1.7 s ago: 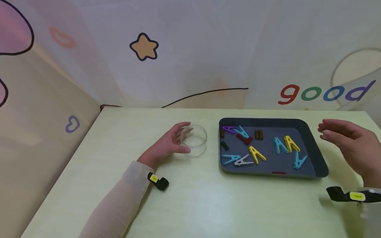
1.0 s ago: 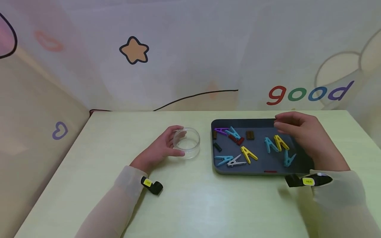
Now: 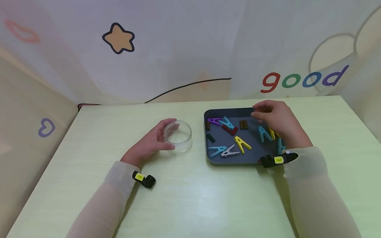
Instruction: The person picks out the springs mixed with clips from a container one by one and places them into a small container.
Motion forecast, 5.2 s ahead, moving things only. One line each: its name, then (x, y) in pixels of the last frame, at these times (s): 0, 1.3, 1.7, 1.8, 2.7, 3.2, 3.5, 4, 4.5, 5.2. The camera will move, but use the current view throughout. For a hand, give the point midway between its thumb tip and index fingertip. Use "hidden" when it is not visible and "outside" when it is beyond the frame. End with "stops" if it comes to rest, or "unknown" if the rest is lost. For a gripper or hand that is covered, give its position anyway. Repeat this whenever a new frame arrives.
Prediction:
brown spring: (245, 124) (245, 124) (242, 121) (241, 120) (233, 112) (232, 112) (229, 110) (221, 112) (212, 114) (200, 117)
right hand: (250, 111) (242, 122) (241, 125) (241, 125) (231, 114) (229, 113) (226, 112) (217, 114) (210, 115) (200, 119)

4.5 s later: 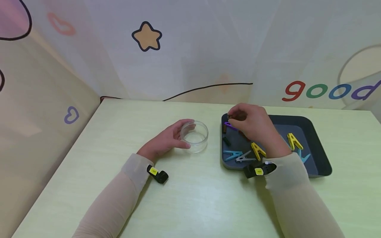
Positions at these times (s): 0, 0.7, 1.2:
brown spring: (231, 117) (219, 119) hidden
right hand: (229, 118) (218, 121) unknown

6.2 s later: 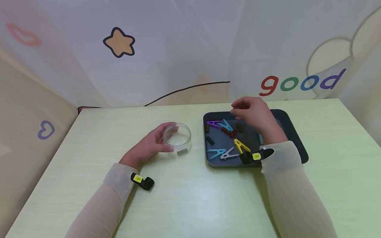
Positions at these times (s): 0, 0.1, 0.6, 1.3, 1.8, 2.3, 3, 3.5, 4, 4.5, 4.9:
brown spring: (239, 128) (239, 128) (239, 128) (239, 128) (239, 128) (236, 123) (232, 118) (230, 111) (226, 112) (223, 111) (217, 110)
right hand: (231, 109) (232, 109) (233, 111) (235, 115) (235, 117) (235, 124) (230, 120) (228, 112) (224, 113) (221, 113) (216, 112)

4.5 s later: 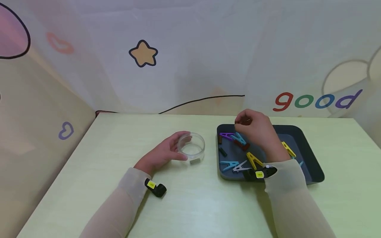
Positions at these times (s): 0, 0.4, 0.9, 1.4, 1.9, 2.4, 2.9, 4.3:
brown spring: (238, 122) (232, 121) (224, 123) (212, 130) (201, 138) (197, 141) stops
right hand: (236, 124) (231, 122) (223, 123) (213, 128) (202, 136) (198, 140) (197, 141) (217, 131)

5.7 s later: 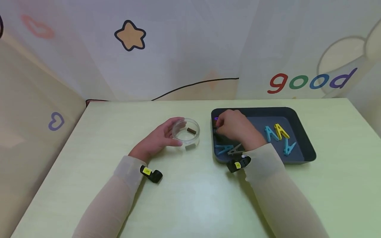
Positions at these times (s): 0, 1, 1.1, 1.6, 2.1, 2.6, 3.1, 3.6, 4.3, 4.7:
dark green spring: (218, 138) (217, 136) (217, 136) (217, 136) (214, 129) (216, 127) (212, 123) (205, 123) (199, 122) (194, 122)
right hand: (217, 129) (220, 134) (220, 134) (216, 133) (215, 130) (217, 127) (213, 123) (206, 124) (199, 123) (195, 124)

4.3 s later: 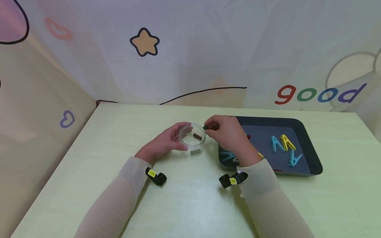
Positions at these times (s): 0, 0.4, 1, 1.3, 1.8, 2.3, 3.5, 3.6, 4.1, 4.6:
dark green spring: (206, 128) (202, 128) (196, 130) (194, 131) (187, 150) (187, 150) (187, 150) (187, 150) hidden hidden
right hand: (206, 128) (202, 129) (197, 130) (195, 132) (194, 133) (196, 131) (203, 125) (204, 125) (215, 119) (225, 115)

